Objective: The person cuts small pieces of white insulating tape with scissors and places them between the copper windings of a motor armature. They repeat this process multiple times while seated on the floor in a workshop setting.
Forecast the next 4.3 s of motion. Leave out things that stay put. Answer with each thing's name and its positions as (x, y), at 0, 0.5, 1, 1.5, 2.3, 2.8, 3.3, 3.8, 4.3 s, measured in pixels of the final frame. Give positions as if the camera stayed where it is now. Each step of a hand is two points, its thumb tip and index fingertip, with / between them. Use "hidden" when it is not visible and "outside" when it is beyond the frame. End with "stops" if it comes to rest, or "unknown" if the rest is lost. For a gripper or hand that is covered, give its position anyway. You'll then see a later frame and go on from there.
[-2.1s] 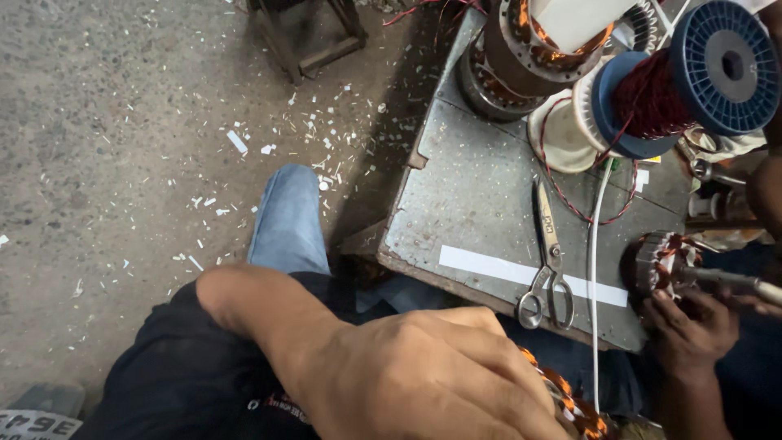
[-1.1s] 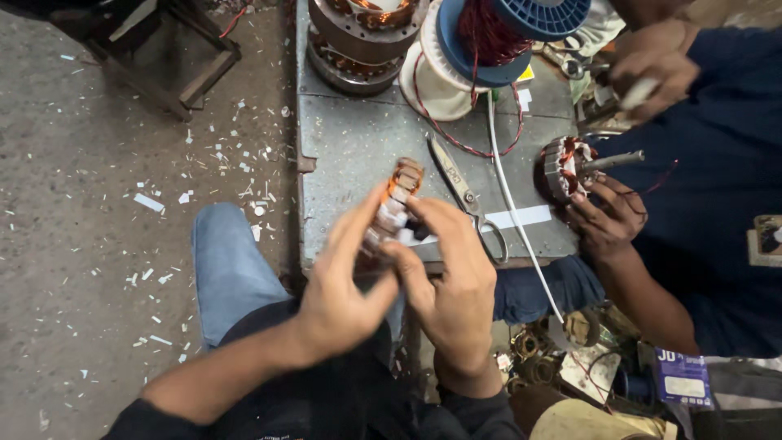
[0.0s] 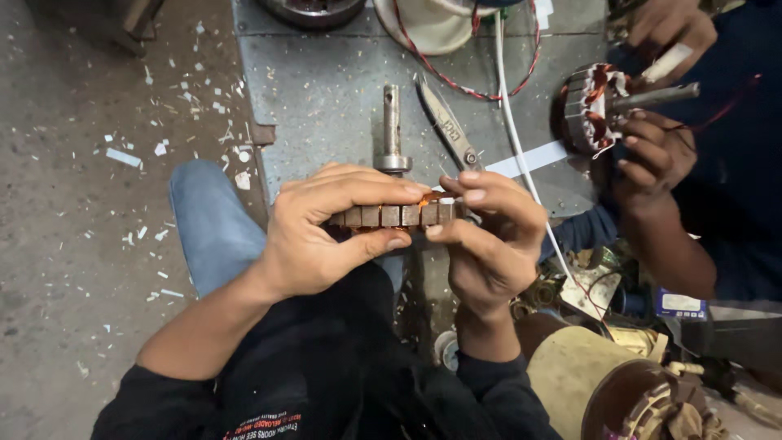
copper-wound motor armature: (391, 214) (397, 203) (412, 205) stops
small white insulation piece: hidden hidden (467, 254) (440, 239) (462, 255) (439, 247) (439, 241) (437, 242) (441, 236)
left hand: (405, 242)/(408, 196) (408, 229)/(405, 181) (421, 240)/(416, 188) (416, 242)/(412, 193) (418, 252)/(417, 204) (418, 249)/(416, 200) (417, 248)/(420, 202) stops
right hand: (427, 215)/(433, 223) (481, 357)/(498, 361) (477, 248)/(502, 249) (428, 249)/(439, 249) (462, 248)/(495, 247) (428, 254)/(434, 256) (425, 252)/(428, 246) (429, 253)/(427, 243) (442, 246)/(431, 235)

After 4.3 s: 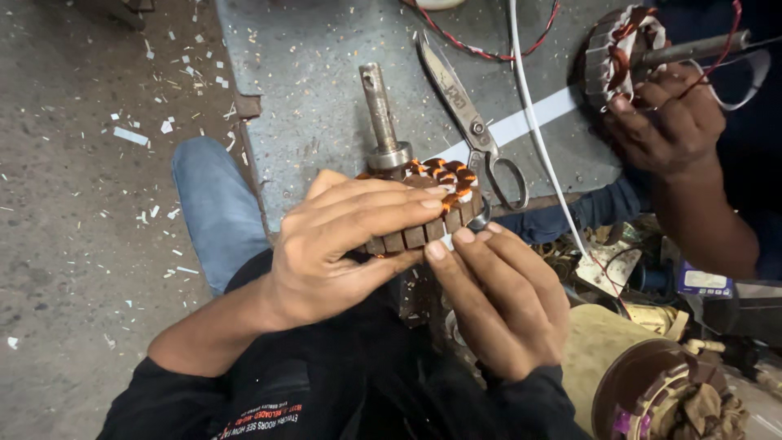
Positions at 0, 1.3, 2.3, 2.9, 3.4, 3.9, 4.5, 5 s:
copper-wound motor armature: (415, 210) (404, 233) (396, 223) (390, 213) (379, 203) (364, 200) (386, 149) (386, 149)
metal scissors: (477, 128) (477, 128) (477, 128) (477, 128) (477, 128) (458, 220) (470, 203) (543, 174)
small white insulation piece: (447, 241) (427, 261) (433, 243) (392, 225) (390, 201) hidden hidden hidden
left hand: (425, 253)/(426, 205) (422, 293)/(419, 227) (405, 275)/(372, 197) (389, 279)/(387, 217) (391, 228)/(392, 184) (343, 197)/(344, 131) (297, 241)/(219, 185) (380, 278)/(386, 231)
right hand: (448, 250)/(436, 243) (424, 264)/(476, 217) (431, 253)/(459, 197) (431, 222)/(440, 228) (430, 212)/(437, 210) (483, 273)/(483, 245) (474, 246)/(483, 210) (553, 246)/(581, 244)

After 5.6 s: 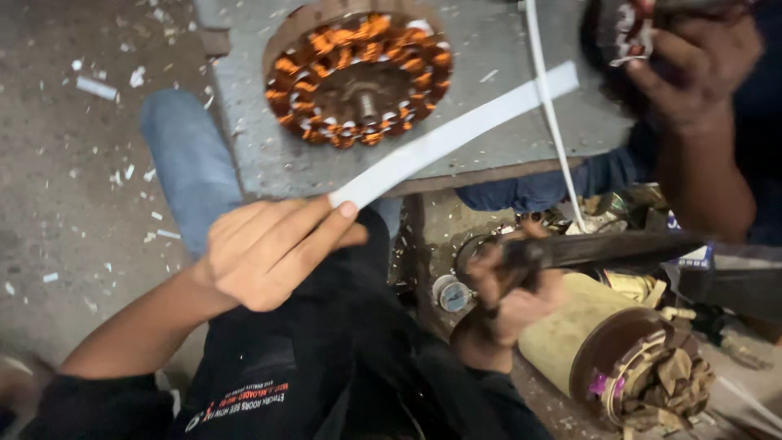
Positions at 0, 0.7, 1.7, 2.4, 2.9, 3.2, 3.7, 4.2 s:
metal scissors: (550, 252) (375, 245) (394, 237) (400, 238) (396, 244) (548, 154) (475, 112) (470, 88)
long white insulating strip: (452, 134) (491, 124) (416, 134) stops
small white insulation piece: hidden hidden (342, 180) (339, 182) (344, 188) (347, 204) (365, 215) (403, 235)
left hand: (355, 227)/(338, 207) (340, 189)/(336, 149) (333, 185)/(342, 161) (337, 188)/(329, 134) (342, 197)/(337, 144) (341, 209)/(345, 188) (350, 222)/(360, 199) (374, 248)/(365, 218)
right hand: (509, 265)/(529, 225) (366, 316)/(378, 223) (357, 285)/(388, 216) (361, 277)/(388, 223) (371, 261)/(371, 256) (467, 200)/(538, 152) (461, 157)/(481, 82) (437, 225)/(442, 226)

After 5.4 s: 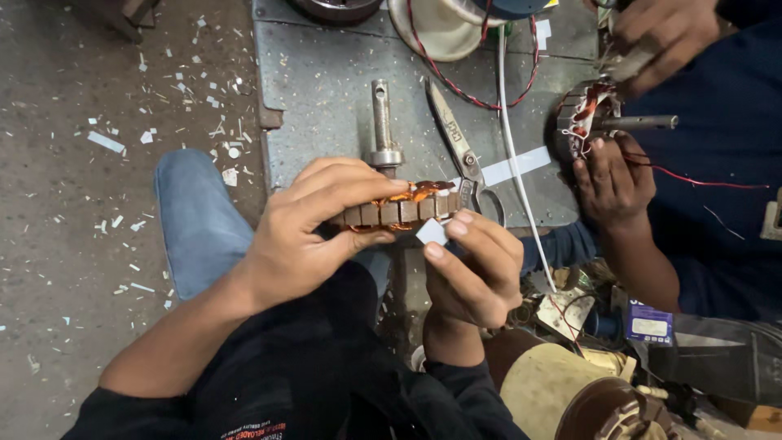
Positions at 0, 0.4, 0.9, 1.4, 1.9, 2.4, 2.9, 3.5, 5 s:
copper-wound motor armature: (393, 208) (395, 218) (389, 214) (393, 206) (391, 210) (398, 228) (398, 224) (393, 224) (391, 135)
small white insulation piece: (431, 232) (431, 244) (421, 237) (423, 230) (418, 231) (420, 251) (422, 253) (424, 235) (400, 131)
left hand: (389, 238)/(393, 183) (399, 256)/(413, 200) (399, 245)/(407, 201) (402, 237)/(408, 192) (394, 243)/(404, 194) (416, 269)/(415, 213) (420, 271)/(418, 229) (415, 281)/(416, 237) (397, 157)/(401, 101)
right hand: (421, 229)/(434, 242) (422, 246)/(440, 246) (419, 243)/(417, 242) (425, 240)/(413, 229) (418, 240)/(413, 230) (419, 258)/(439, 201) (422, 274)/(444, 218) (428, 275)/(448, 228) (440, 150)/(462, 121)

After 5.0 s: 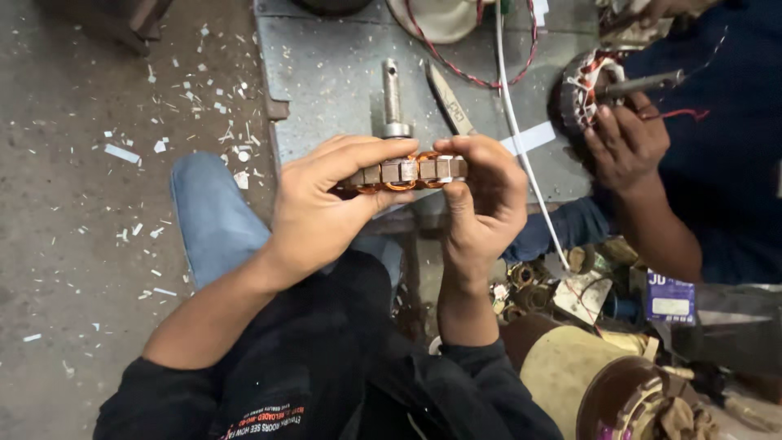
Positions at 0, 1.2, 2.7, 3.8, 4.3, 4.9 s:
copper-wound motor armature: (401, 171) (395, 137) (402, 135) stops
metal scissors: (461, 122) (461, 122) (564, 232) (402, 257) (405, 256) (400, 261)
long white insulating strip: (511, 144) (511, 144) (475, 177) (455, 182) (444, 180) (444, 180)
left hand: (406, 195)/(407, 141) (404, 116)/(401, 81) (382, 235)/(397, 224) (394, 217)/(389, 182) (392, 218)/(396, 198) (392, 219)/(393, 184)
right hand: (450, 189)/(474, 158) (462, 161)/(473, 141) (513, 249)/(555, 220) (396, 320)/(401, 244) (381, 299)/(401, 250) (383, 314)/(405, 247)

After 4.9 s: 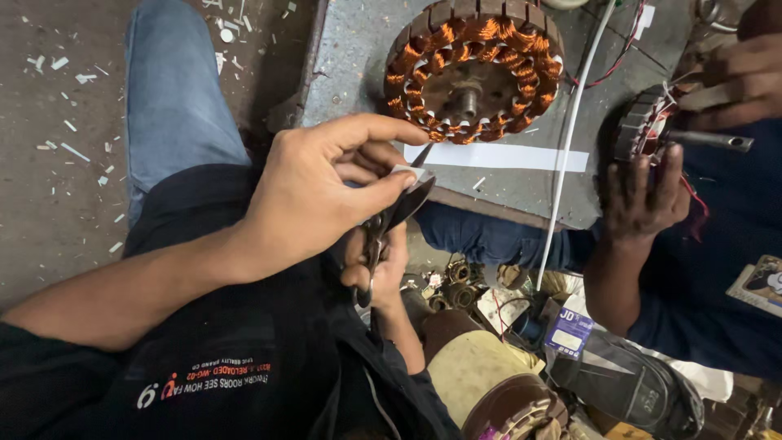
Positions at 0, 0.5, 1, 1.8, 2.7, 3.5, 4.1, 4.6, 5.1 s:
copper-wound motor armature: (473, 73) (473, 73) (473, 73) (473, 73) (464, 137) (464, 146) (469, 145) (474, 143) (466, 148)
metal scissors: (384, 220) (386, 221) (520, 138) (554, 97) stops
small white insulation piece: (412, 175) (408, 176) (406, 171) (449, 216) (491, 186) (493, 198) (489, 190) stops
left hand: (408, 178)/(422, 131) (404, 183)/(420, 135) (385, 181)/(404, 163) (452, 109)/outside (446, 186)/(494, 107) (454, 188)/(499, 146) (456, 186)/(506, 136) (458, 193)/(508, 140) (458, 194)/(505, 140)
right hand: (345, 273)/(382, 195) (350, 253)/(376, 208) (471, 161)/(536, 108) (455, 218)/(467, 213) (468, 186)/(491, 204) (472, 205)/(491, 207) (476, 201)/(486, 190) (483, 205)/(492, 193) (482, 206)/(495, 189)

